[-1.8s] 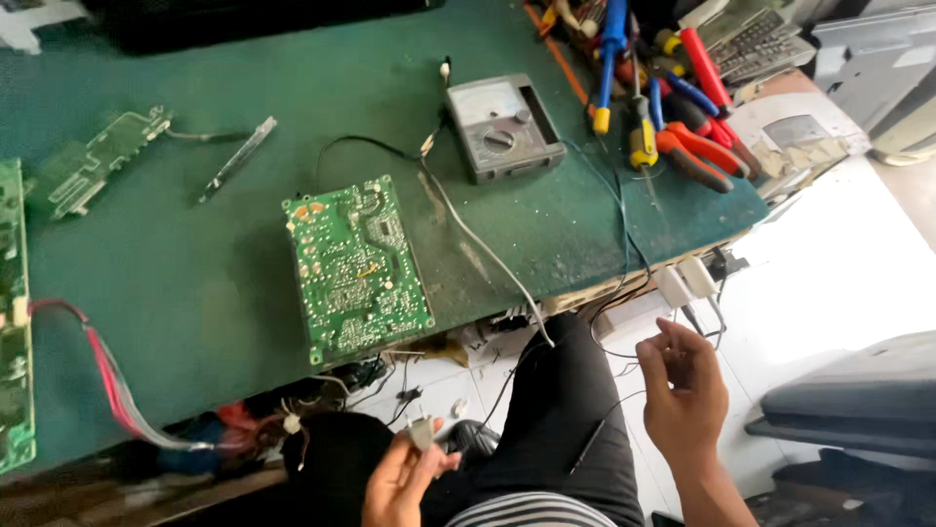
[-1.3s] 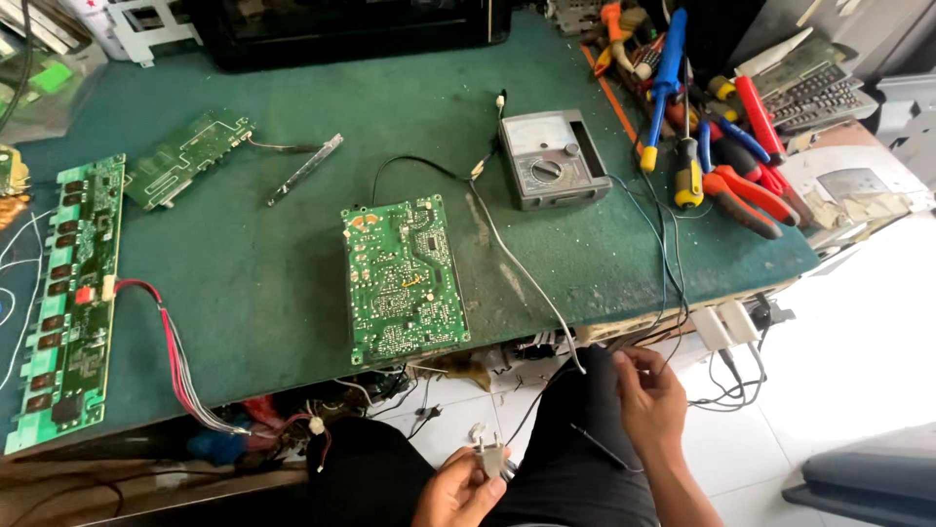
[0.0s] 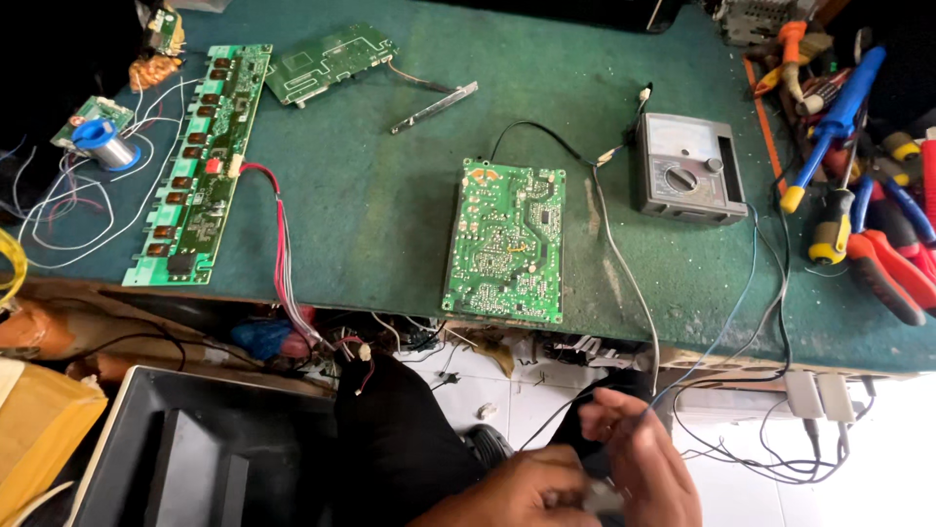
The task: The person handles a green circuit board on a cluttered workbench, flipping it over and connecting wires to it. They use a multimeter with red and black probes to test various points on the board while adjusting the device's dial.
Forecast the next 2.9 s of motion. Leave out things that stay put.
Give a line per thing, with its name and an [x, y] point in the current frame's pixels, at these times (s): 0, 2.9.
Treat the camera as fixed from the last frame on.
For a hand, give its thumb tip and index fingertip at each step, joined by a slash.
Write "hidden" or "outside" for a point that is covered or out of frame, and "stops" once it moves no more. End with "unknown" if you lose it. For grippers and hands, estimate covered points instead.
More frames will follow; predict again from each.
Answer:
green rectangular circuit board: [506, 242] [459, 195]
grey power plug with cord: [601, 498] [785, 500]
left hand: outside/[593, 513] [353, 153]/[359, 150]
right hand: [643, 442]/[608, 409] [728, 497]/[741, 501]

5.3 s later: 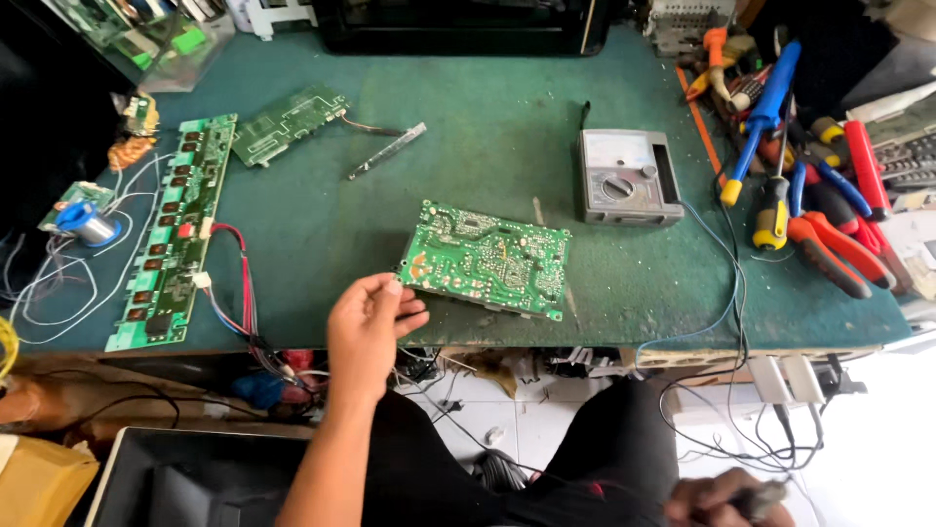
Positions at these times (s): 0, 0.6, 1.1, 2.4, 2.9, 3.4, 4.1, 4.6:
green rectangular circuit board: [487, 259] [487, 269] [487, 269] [514, 253] [546, 253] [523, 259] stops
grey power plug with cord: [760, 499] [718, 470] [684, 480] [715, 481] [723, 490] [679, 363] [648, 422] [601, 443]
left hand: [395, 294]/[401, 289] [280, 357]/[262, 351] [359, 391]/[359, 378] [409, 253]/[435, 231] [459, 194]/[518, 188] [444, 237]/[459, 230] [429, 233]/[439, 205] [558, 509]/[574, 460]
right hand: [717, 519]/[706, 516] [677, 495]/[665, 482] [653, 480]/[632, 470] [669, 501]/[662, 492] [677, 509]/[664, 501] [627, 366]/[628, 344] [619, 440]/[616, 419] [581, 465]/[585, 474]

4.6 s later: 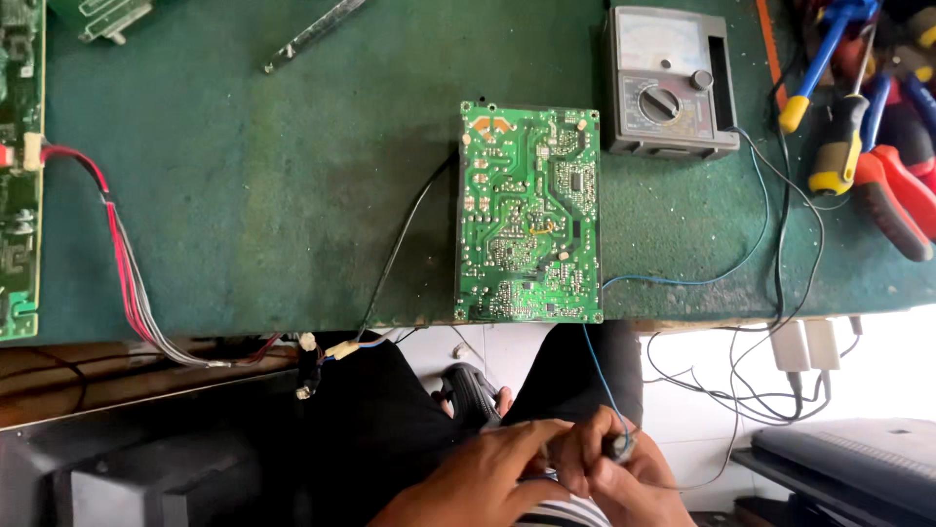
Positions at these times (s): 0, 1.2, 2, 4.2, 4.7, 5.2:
grey analog multimeter: [670, 81] [670, 81] [670, 81] [670, 81] [670, 81] [676, 116]
grey power plug with cord: [620, 445] [724, 345] [734, 363] [758, 343] hidden hidden
right hand: [601, 480]/[597, 476] [730, 375]/[731, 363] [732, 397]/[744, 394] [753, 356]/[748, 354] [748, 229]/[741, 227] [665, 157]/[695, 161]

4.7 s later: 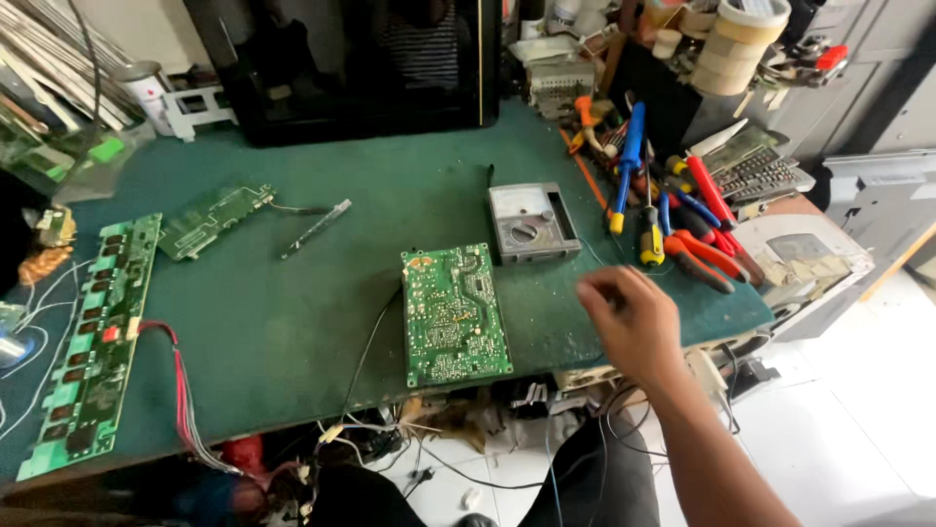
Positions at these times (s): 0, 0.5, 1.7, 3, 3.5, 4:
grey analog multimeter: [532, 221] [542, 248] [560, 257] [547, 266] stops
red multimeter probe: hidden hidden hidden outside [524, 488] [663, 412]
black multimeter probe: hidden hidden hidden outside [511, 503] [334, 451]
right hand: [584, 299]/[585, 299] [538, 271]/[563, 271] [561, 288]/[559, 270] outside/[477, 482] [530, 510]/[523, 497] [642, 405]/[658, 407]

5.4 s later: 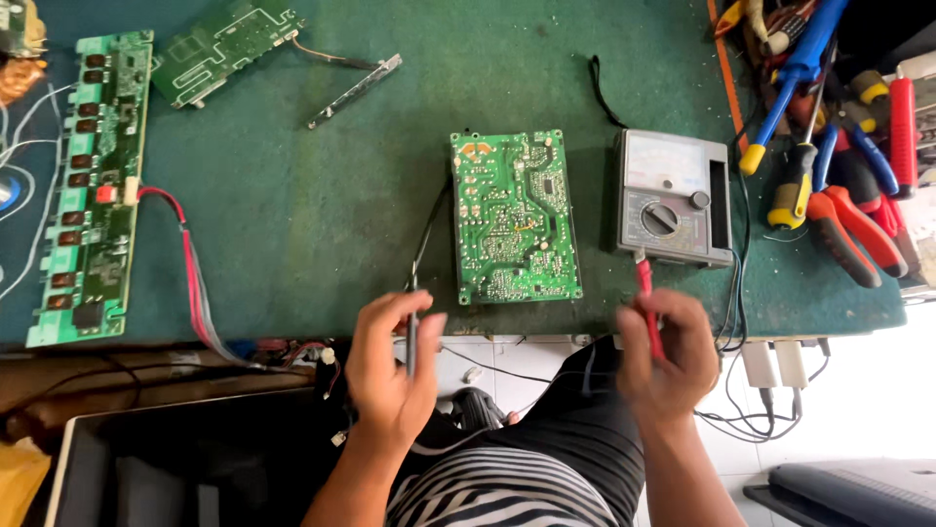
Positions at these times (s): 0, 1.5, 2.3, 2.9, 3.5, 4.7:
red multimeter probe: [649, 307] [527, 432] [512, 441] [615, 330] [592, 335] [603, 331]
black multimeter probe: [411, 331] [507, 402] [491, 387] [411, 327] [420, 323] [442, 327]
left hand: [434, 328]/[425, 308] [535, 409]/[519, 383] [516, 392]/[505, 371] [427, 329]/[424, 318] [438, 323]/[439, 315] [461, 326]/[451, 311]
right hand: [636, 315]/[643, 313] [532, 409]/[547, 387] [518, 432]/[514, 423] [623, 351]/[620, 330] [582, 337]/[583, 333] [594, 335]/[601, 330]

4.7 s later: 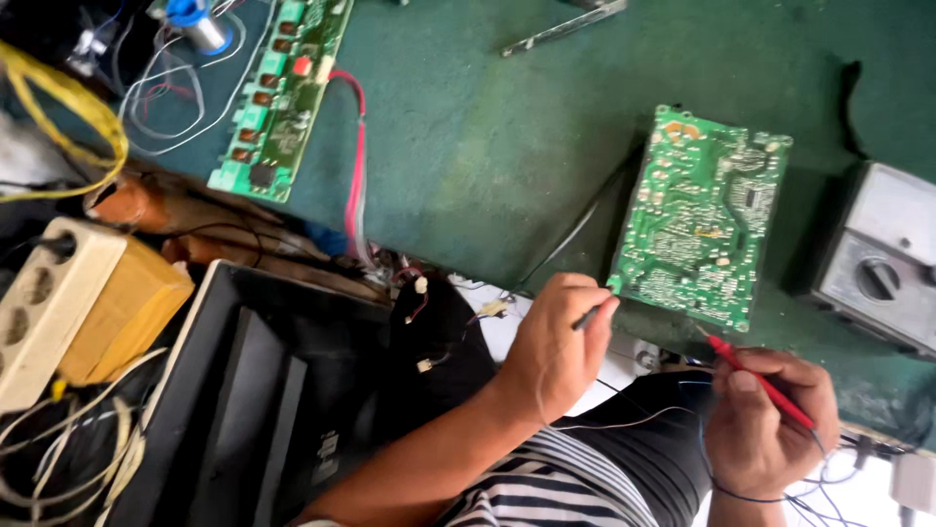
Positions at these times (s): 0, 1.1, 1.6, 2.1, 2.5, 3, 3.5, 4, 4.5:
red multimeter probe: [760, 381] [746, 385] [746, 388] [731, 367] [732, 367] [732, 367] [731, 364] [728, 366] [736, 364]
black multimeter probe: [589, 313] [573, 302] [580, 305] [582, 305] [581, 307] [587, 308] [582, 306] [587, 303] [578, 304]
left hand: [612, 319]/[606, 300] [590, 309]/[591, 296] [598, 310]/[595, 295] stops
right hand: [749, 381]/[756, 378] [732, 380]/[733, 374] [730, 380]/[729, 372] [714, 358]/[710, 353] [717, 356]/[717, 353] [714, 356]/[712, 347] [717, 354]/[708, 349] [710, 356]/[711, 349] [719, 356]/[714, 351]

